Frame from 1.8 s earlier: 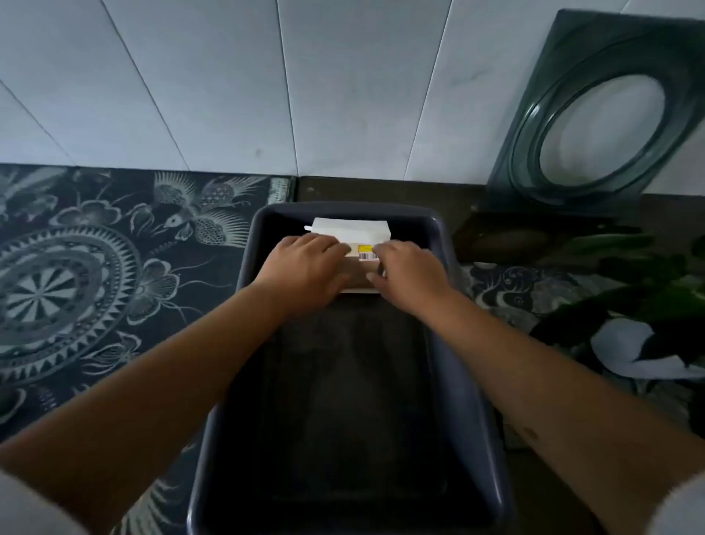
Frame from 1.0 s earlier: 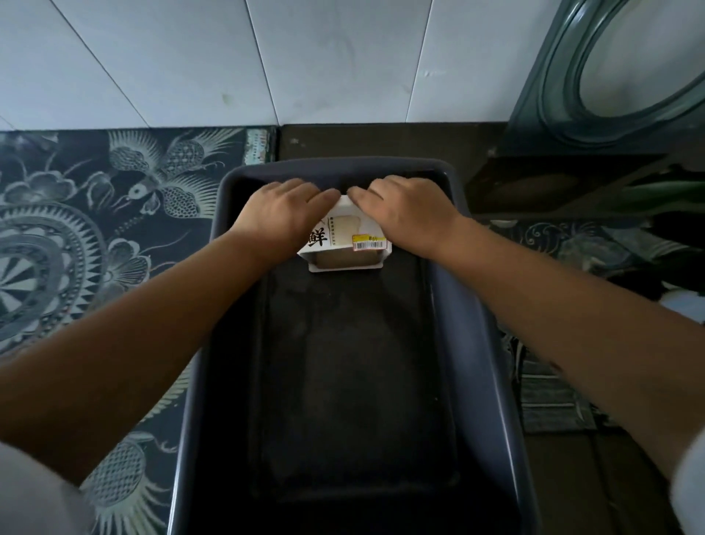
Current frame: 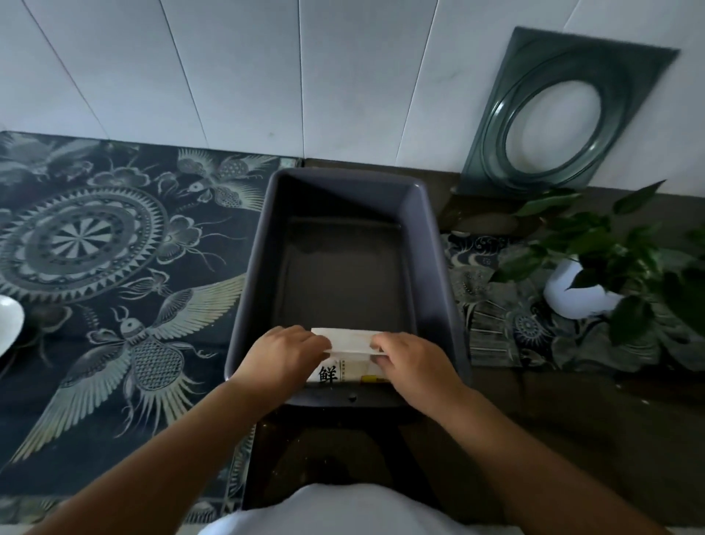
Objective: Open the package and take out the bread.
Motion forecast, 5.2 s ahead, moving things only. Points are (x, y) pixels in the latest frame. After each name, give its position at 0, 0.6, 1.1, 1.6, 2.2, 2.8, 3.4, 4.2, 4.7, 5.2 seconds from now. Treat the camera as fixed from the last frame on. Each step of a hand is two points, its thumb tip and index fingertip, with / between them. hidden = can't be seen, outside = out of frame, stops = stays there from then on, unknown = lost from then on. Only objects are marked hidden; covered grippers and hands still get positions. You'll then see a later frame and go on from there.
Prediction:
white paper bread bag: (348, 362) (349, 380) (344, 376) (349, 383) (345, 390) (342, 393) (349, 379) (346, 338) (349, 347) (358, 354)
left hand: (321, 354)/(317, 354) (323, 337)/(313, 339) (319, 332)/(317, 325) (331, 348)/(331, 348) (321, 336)/(328, 329) (317, 330)/(321, 331) (331, 343)/(337, 333) (325, 385)/(330, 383) (308, 371)/(313, 352) (303, 370)/(309, 355)
right hand: (375, 359)/(373, 345) (375, 345)/(391, 351) (381, 340)/(392, 350) (374, 360)/(384, 348) (378, 340)/(383, 346) (379, 335)/(385, 340) (372, 334)/(374, 348) (357, 272)/(362, 267) (370, 391)/(390, 356) (420, 359)/(416, 363)

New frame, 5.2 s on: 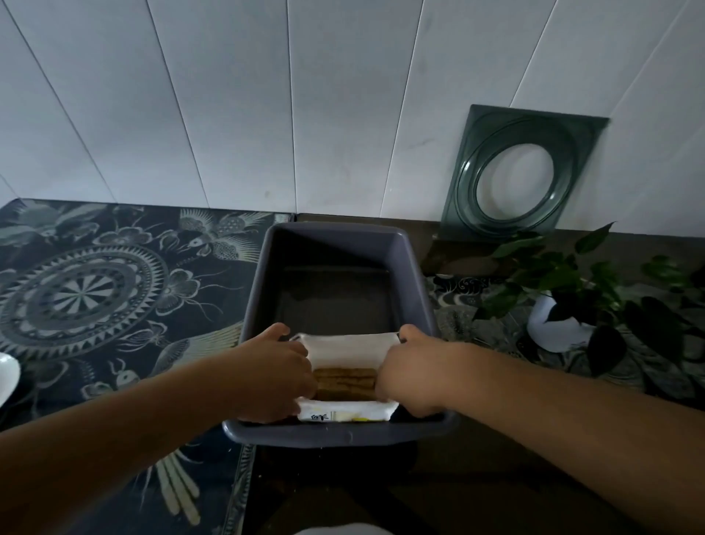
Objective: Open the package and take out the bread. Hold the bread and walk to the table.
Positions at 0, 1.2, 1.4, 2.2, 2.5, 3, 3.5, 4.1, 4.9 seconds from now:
white paper bread bag: (347, 377) (365, 353) (361, 355) (315, 362) (287, 325) stops
stack of bread slices: (345, 384) hidden hidden (360, 307) (361, 311) (351, 352) (357, 415) (384, 446) hidden
left hand: (299, 408)/(304, 394) (329, 395)/(325, 374) (329, 377)/(325, 338) (344, 331)/(330, 288) (349, 325)/(339, 289) (328, 329)/(343, 324) (345, 393)/(355, 377) (365, 436)/(365, 424) unknown
right hand: (408, 391)/(405, 395) (317, 376)/(320, 370) (322, 386)/(324, 374) (355, 312)/(345, 281) (352, 311)/(339, 274) (395, 331)/(391, 297) (394, 356)/(396, 321) (400, 406)/(395, 384) outside

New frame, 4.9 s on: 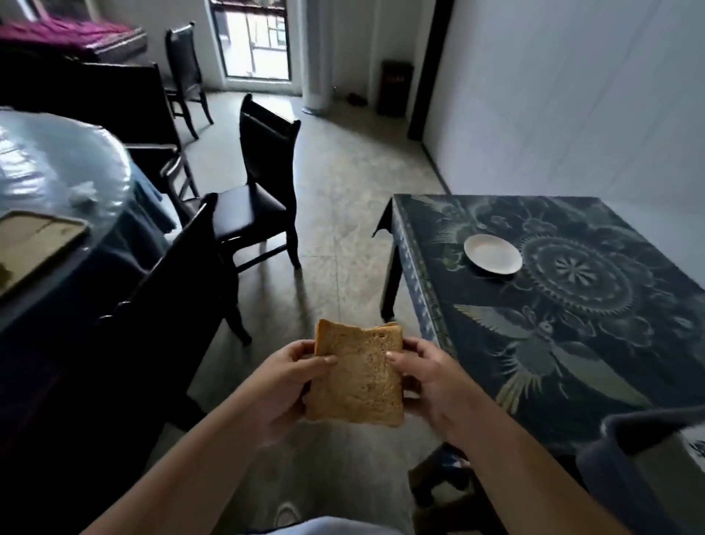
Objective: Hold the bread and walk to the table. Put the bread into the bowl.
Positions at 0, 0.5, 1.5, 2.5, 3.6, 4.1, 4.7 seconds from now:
stack of bread slices: (356, 373) (278, 293) (360, 175) (464, 218) (509, 248) stops
left hand: (339, 363)/(338, 351) (255, 282)/(260, 280) (350, 161)/(352, 167) (466, 205)/(469, 210) (502, 241)/(510, 242) (499, 240)/(507, 240) (497, 239)/(508, 235)
right hand: (384, 356)/(383, 342) (297, 282)/(301, 278) (372, 175)/(375, 176) (474, 222)/(483, 229) (509, 248)/(523, 257) (500, 248)/(519, 260) (496, 241)/(516, 255)

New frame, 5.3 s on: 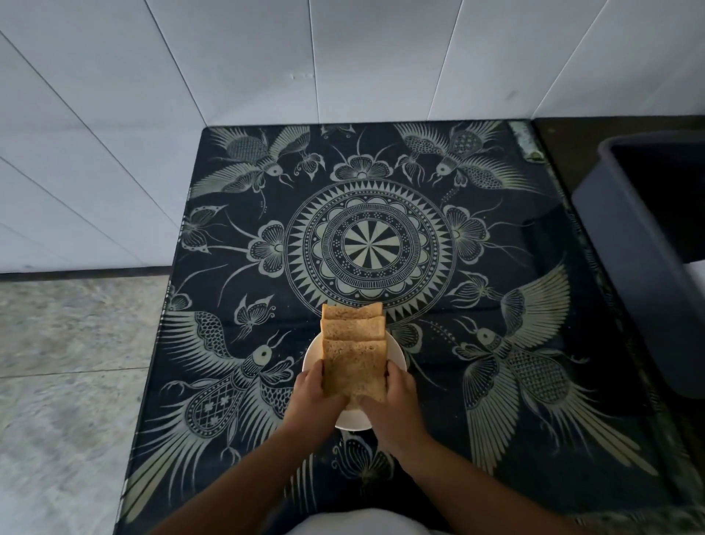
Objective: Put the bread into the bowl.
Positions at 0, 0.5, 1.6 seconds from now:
stack of bread slices: (354, 355) (354, 364) (353, 371)
left hand: (347, 389)/(330, 357) (352, 407)/(327, 369) (348, 382)/(334, 339)
right hand: (354, 394)/(376, 360) (354, 406)/(378, 370) (355, 383)/(371, 339)

